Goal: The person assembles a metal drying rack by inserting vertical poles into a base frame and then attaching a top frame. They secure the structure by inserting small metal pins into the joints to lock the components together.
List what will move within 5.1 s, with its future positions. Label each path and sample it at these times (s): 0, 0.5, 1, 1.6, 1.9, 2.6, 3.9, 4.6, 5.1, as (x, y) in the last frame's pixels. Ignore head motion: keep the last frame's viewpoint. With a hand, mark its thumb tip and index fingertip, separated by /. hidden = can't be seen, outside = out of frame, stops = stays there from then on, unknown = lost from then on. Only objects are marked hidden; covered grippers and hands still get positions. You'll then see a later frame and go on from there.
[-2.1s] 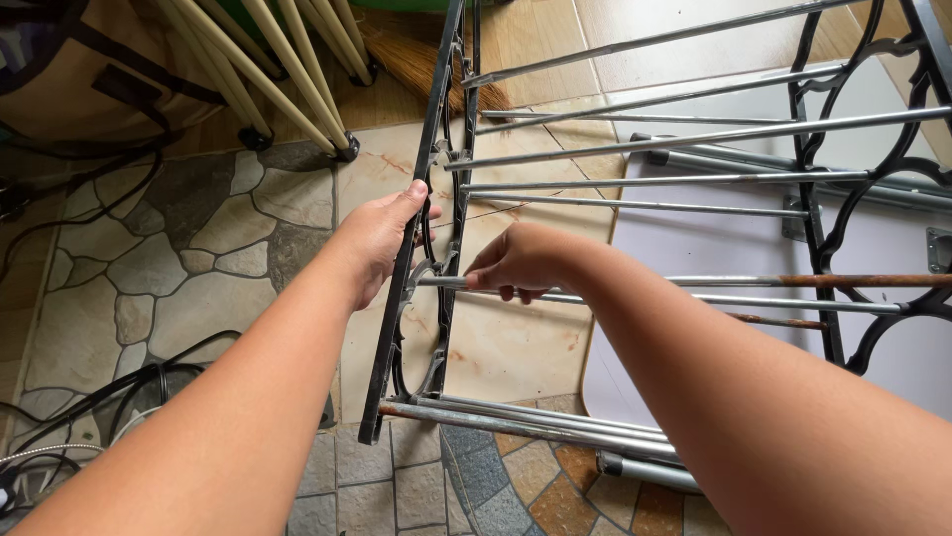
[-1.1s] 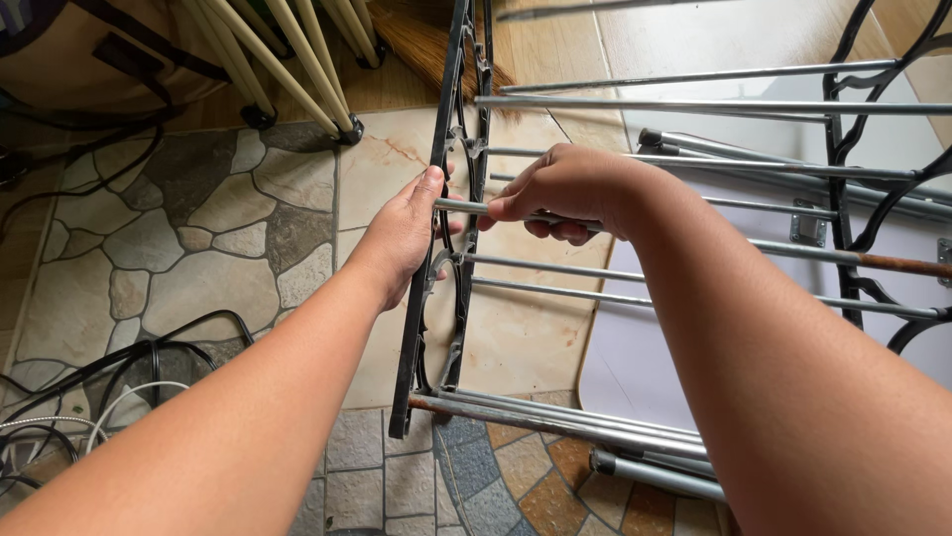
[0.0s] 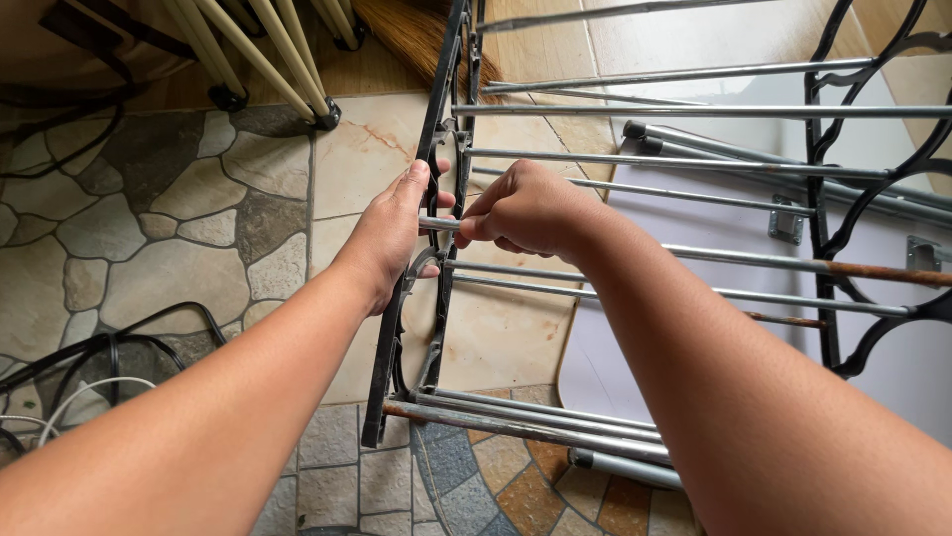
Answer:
black metal rack with silver rods: (632, 216) (630, 223) (630, 222) (633, 224) (634, 222) (628, 220) (621, 221) (615, 211) (614, 226)
left hand: (415, 163)/(444, 167) (421, 179)/(423, 232) (430, 190)/(440, 228) (435, 197)/(444, 250) (433, 194)/(444, 245) (428, 196)/(443, 246) (430, 193)/(434, 253) (355, 173)/(401, 237) (404, 236)/(410, 289)
right hand: (464, 229)/(461, 240) (494, 348)/(471, 359) (450, 279)/(461, 265) (452, 266)/(454, 263) (454, 261)/(451, 257) (456, 268)/(456, 272) (458, 271)/(453, 271) (506, 260)/(531, 262) (509, 285)/(522, 309)

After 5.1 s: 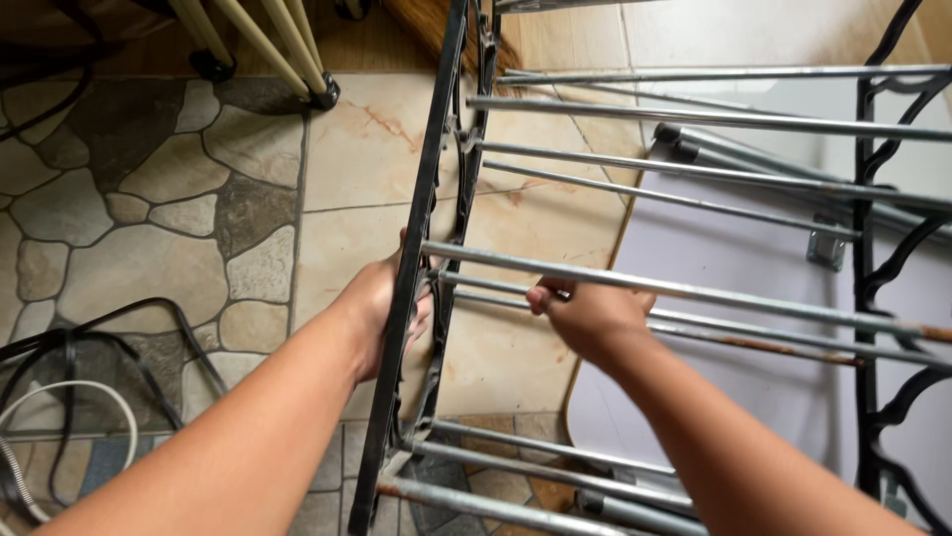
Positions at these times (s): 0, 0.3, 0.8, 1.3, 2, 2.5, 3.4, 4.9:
black metal rack with silver rods: (654, 231) (660, 212) (706, 275) (697, 307) (720, 255) (722, 248) (715, 246) (709, 298)
left hand: (409, 223)/(414, 286) (419, 227)/(421, 252) (427, 169)/(435, 193) (415, 175)/(415, 189) (407, 162)/(413, 172) (400, 156)/(415, 160) (395, 145)/(416, 153) (269, 226)/(262, 229)
right hand: (525, 286)/(535, 311) (523, 266)/(531, 290) (512, 355)/(531, 349) (427, 397)/(450, 378) (448, 184)/(452, 172) (457, 179)/(449, 197) (452, 174)/(445, 189) (409, 430)/(480, 438)

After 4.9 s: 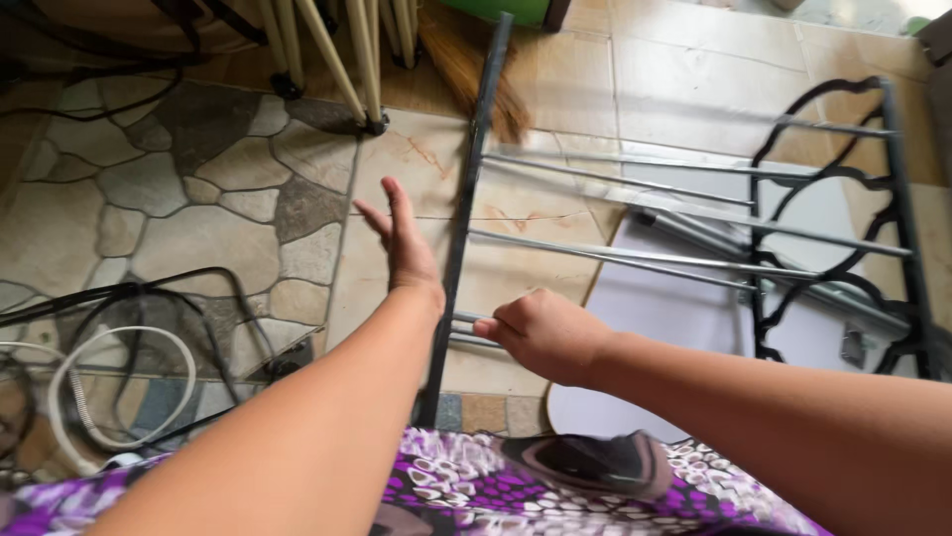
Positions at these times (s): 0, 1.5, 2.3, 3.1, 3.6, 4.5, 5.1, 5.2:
black metal rack with silver rods: (662, 261) (659, 260) (660, 257) (653, 254) (653, 245) (652, 240) (659, 237) (661, 237)
left hand: (388, 192)/(358, 207) (417, 188)/(390, 203) (477, 169)/(476, 189) (476, 172)/(479, 181) (479, 167)/(480, 173) stops
right hand: (469, 322)/(509, 343) (477, 317)/(525, 341) (509, 218)/(504, 235) (511, 199)/(510, 205) (512, 180)/(507, 188) (515, 170)/(506, 178) stops

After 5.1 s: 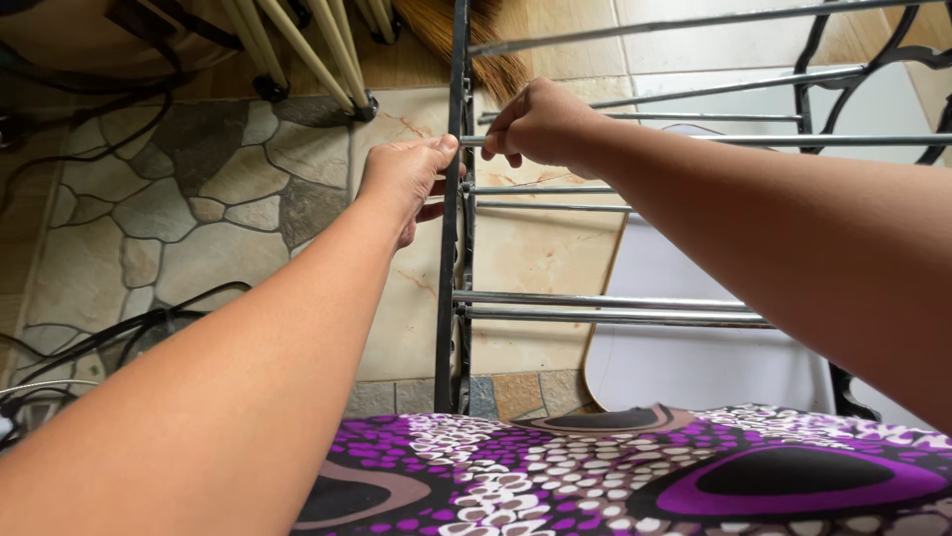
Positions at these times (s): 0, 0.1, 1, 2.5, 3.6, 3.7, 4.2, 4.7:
black metal rack with silver rods: (669, 197) (671, 197) (683, 194) (688, 214) (667, 91) (671, 93) (685, 24) (665, 34)
left hand: (456, 141)/(463, 149) (456, 144)/(462, 152) (380, 88)/(427, 126) (469, 135)/(449, 146) (374, 124)/(386, 105) (360, 142)/(373, 114) (380, 141)/(379, 112) (359, 148)/(361, 127)
right hand: (493, 143)/(489, 155) (495, 145)/(489, 158) (483, 144)/(490, 161) (855, 104)/(883, 90) outside outside outside outside

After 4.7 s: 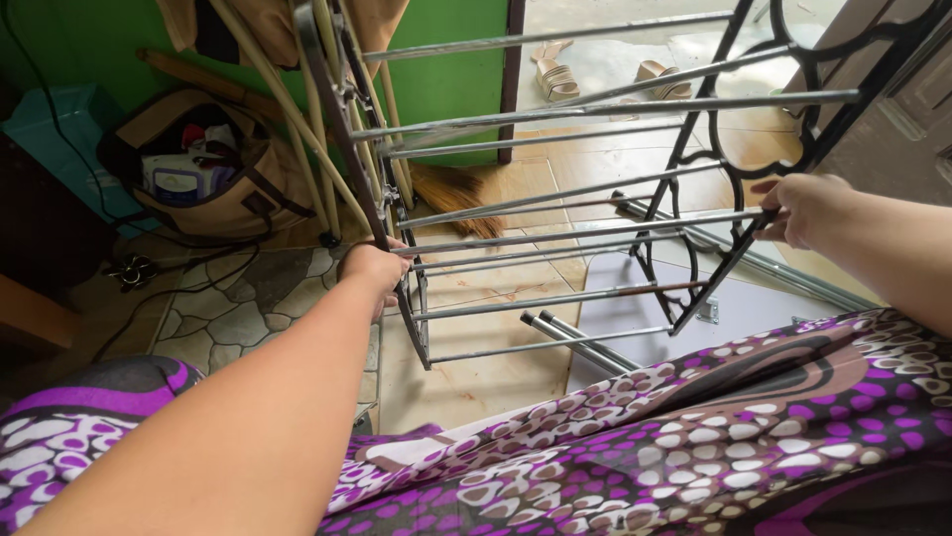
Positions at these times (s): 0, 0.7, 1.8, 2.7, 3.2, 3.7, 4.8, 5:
black metal rack with silver rods: (565, 194) (598, 205) (565, 187) (562, 204) (565, 210) stops
left hand: (405, 265)/(406, 254) (427, 316)/(436, 307) (358, 185)/(364, 189) (372, 196)/(381, 196) (391, 199)/(399, 201) (396, 196)/(405, 200) (380, 162)/(384, 164) (378, 160)/(383, 169)
right hand: (766, 200)/(752, 193) (671, 316)/(672, 274) (466, 185)/(455, 172) (463, 197)/(456, 184) (447, 208)/(440, 200) (447, 205)/(441, 201) (438, 290)/(434, 272) (440, 285)/(434, 269)

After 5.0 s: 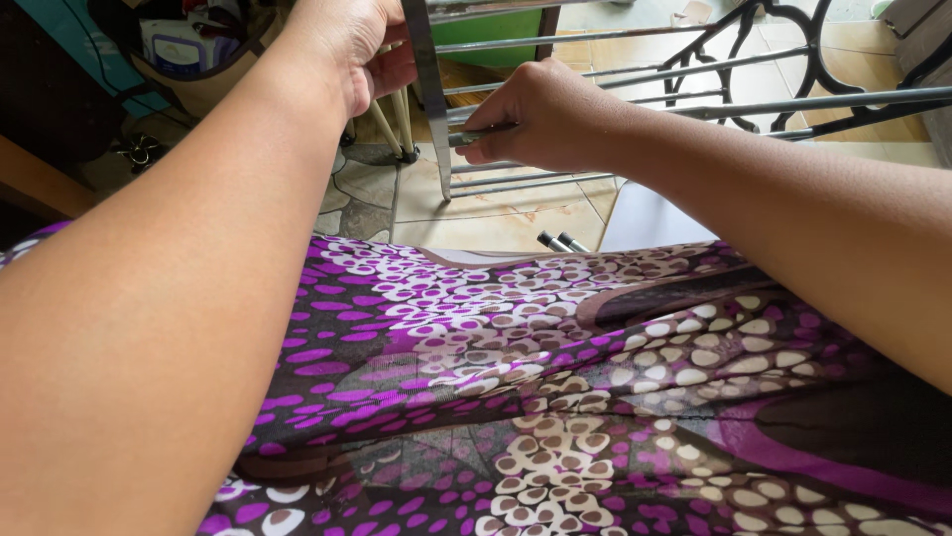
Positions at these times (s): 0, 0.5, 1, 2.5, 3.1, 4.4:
black metal rack with silver rods: (625, 89) (628, 89) (640, 75) (643, 82) (644, 70) (643, 127)
left hand: outside/(417, 11) outside/(417, 15) (454, 151)/(449, 114) (465, 136)/(454, 131) (459, 141)/(449, 133) outside/(433, 69)
right hand: (470, 158)/(465, 141) (473, 158)/(468, 136) (482, 134)/(479, 116) (473, 144)/(472, 133) (488, 120)/(497, 150) (476, 245)/(487, 256)

